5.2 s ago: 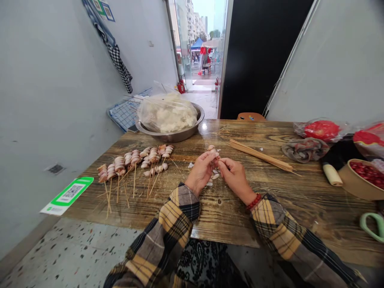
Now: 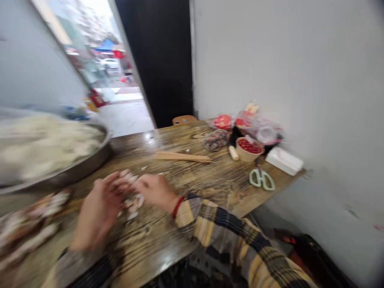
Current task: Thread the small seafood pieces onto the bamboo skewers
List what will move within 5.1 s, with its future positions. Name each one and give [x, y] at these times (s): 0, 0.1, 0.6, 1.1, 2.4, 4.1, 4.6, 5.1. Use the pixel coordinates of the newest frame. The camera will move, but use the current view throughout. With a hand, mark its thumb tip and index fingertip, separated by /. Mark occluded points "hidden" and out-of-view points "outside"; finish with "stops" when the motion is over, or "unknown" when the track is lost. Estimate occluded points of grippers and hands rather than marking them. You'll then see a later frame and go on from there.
bamboo skewer with seafood pieces: [130, 179] [147, 171] [159, 164] [156, 167] [158, 166] [157, 167] [145, 183] [129, 203]
small pale seafood piece: hidden hidden hidden hidden hidden hidden [124, 194] [104, 195]
left hand: [109, 175]/[121, 176] [99, 180]/[113, 179] [118, 187]/[122, 185] [143, 196]/[151, 191] [115, 189]/[122, 185] [135, 206]/[139, 203] [126, 196]/[125, 197] [100, 195]/[104, 191]
right hand: [136, 184]/[137, 191] [146, 175]/[145, 182] [158, 165]/[158, 171] [154, 170]/[155, 175] stops

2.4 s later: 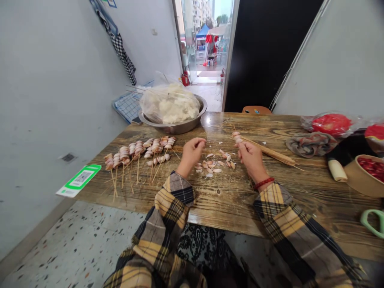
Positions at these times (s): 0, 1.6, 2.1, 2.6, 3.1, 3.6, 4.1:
bamboo skewer with seafood pieces: [238, 140] [237, 140] [225, 149] [211, 159] stops
small pale seafood piece: hidden hidden [208, 151] [200, 145] [199, 144] [200, 144] [204, 144]
left hand: [203, 144]/[207, 143] [210, 163]/[213, 163] [209, 153]/[207, 153] [200, 143]/[199, 142] [197, 142]/[198, 142] [200, 143]/[199, 143] [202, 143]/[204, 141]

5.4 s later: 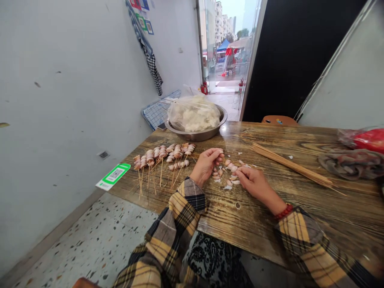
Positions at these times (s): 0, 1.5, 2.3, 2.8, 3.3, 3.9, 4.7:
bamboo skewer with seafood pieces: [232, 168] [233, 167] [232, 166] [231, 167] [232, 165] [236, 159] [230, 157]
left hand: [222, 152]/[223, 152] [222, 151]/[222, 151] [220, 148]/[224, 151] [223, 149]/[227, 155] [225, 149]/[229, 154] [226, 148]/[236, 153] [233, 156]/[234, 156]
right hand: [237, 172]/[234, 177] [238, 171]/[235, 178] [237, 171]/[233, 176] [236, 171]/[232, 178] [235, 171]/[233, 178] [237, 165]/[237, 175] [236, 168]/[231, 168]

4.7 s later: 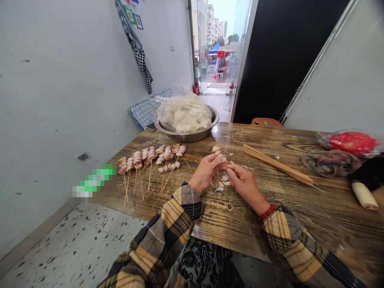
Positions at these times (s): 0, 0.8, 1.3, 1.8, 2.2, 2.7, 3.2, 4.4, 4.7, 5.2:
bamboo skewer with seafood pieces: [221, 158] [223, 159] [223, 158] [223, 162] [225, 161] [222, 166] [265, 143] [245, 153] [252, 149] [252, 148]
left hand: [225, 158]/[226, 158] [225, 155]/[229, 157] [227, 156]/[231, 158] [220, 152]/[224, 153] [219, 151]/[226, 153] [217, 150]/[223, 154] [212, 148]/[216, 149] [215, 153]/[217, 154] [223, 172]/[224, 172] [233, 173]/[231, 174]
right hand: [228, 170]/[223, 170] [228, 169]/[221, 167] [229, 167]/[222, 169] [227, 170]/[223, 175] [228, 169]/[223, 172] [226, 173]/[222, 177] [265, 151]/[259, 155] [244, 157]/[242, 164] [252, 153]/[247, 159] [252, 153]/[247, 159]

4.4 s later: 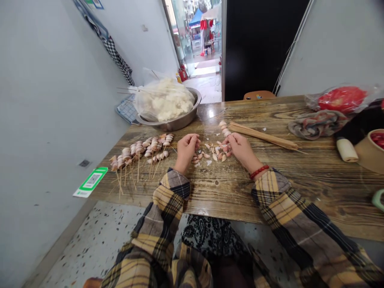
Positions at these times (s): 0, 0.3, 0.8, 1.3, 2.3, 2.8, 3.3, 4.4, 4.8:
bamboo skewer with seafood pieces: [226, 132] [233, 126] [232, 126] [232, 125] [205, 149] stops
left hand: [197, 137]/[200, 138] [209, 154]/[210, 154] [217, 153]/[216, 155] [219, 155]/[219, 156] [190, 136]/[191, 136] stops
right hand: [226, 135]/[225, 143] [233, 130]/[230, 138] [232, 130]/[229, 137] [232, 130]/[229, 137] [211, 154]/[210, 162] stops

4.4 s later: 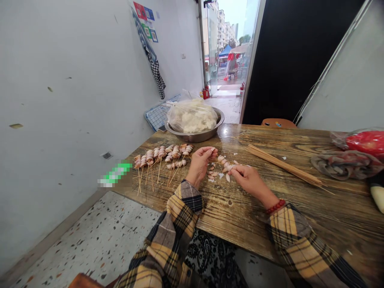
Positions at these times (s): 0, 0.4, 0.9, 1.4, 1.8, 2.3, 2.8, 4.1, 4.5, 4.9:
bamboo skewer with seafood pieces: [225, 163] [224, 163] [224, 163] [225, 162] [228, 159] [227, 159] [254, 145] [237, 155] [227, 163] [228, 163]
left hand: [214, 150]/[214, 149] [212, 149]/[214, 149] [213, 149]/[217, 152] [219, 152]/[221, 155] [216, 148]/[224, 153] [228, 157]/[229, 160] [230, 162]/[231, 161] [215, 149]/[216, 147] [214, 149]/[216, 148] [215, 149]/[216, 152]
right hand: [232, 171]/[229, 178] [232, 170]/[228, 176] [231, 171]/[228, 179] [230, 170]/[228, 178] [231, 166]/[227, 172] [231, 167]/[228, 173] [256, 152]/[250, 157] [240, 161]/[237, 167] [234, 169]/[230, 174] [234, 168]/[230, 174]

